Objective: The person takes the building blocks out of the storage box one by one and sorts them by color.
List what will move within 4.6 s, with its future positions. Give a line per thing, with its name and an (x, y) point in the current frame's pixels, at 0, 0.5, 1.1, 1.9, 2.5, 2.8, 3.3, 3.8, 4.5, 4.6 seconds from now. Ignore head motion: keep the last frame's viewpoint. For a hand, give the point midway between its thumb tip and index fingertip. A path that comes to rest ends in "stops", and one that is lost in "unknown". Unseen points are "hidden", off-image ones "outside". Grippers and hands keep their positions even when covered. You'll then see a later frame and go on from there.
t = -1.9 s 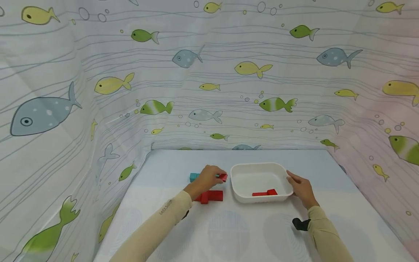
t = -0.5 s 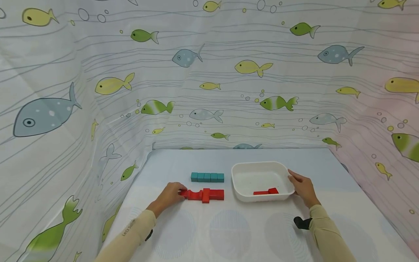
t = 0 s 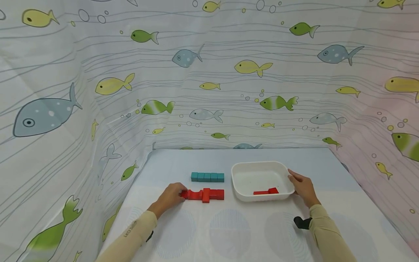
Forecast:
flat red rectangular block: (261, 193) (261, 193) (261, 193) (261, 193) (260, 188) (258, 184) (242, 182) (224, 194) (218, 207) (218, 208)
left hand: (182, 197) (189, 185) (238, 182) (257, 195) (256, 189) (253, 185) (237, 183) (219, 195) (213, 209) (213, 209)

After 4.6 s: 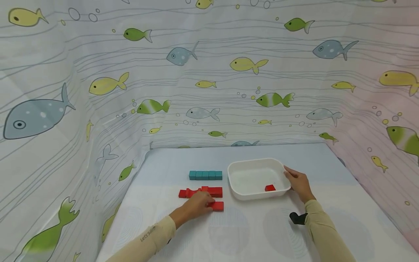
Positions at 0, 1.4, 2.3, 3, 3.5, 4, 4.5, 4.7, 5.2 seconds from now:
red triangular block: (270, 188) (270, 188) (270, 188) (270, 186) (262, 178) (242, 174) (216, 185) (208, 190) (203, 200)
left hand: (211, 207) (218, 202) (264, 188) (269, 187) (261, 178) (240, 176) (215, 186) (207, 191) (201, 202)

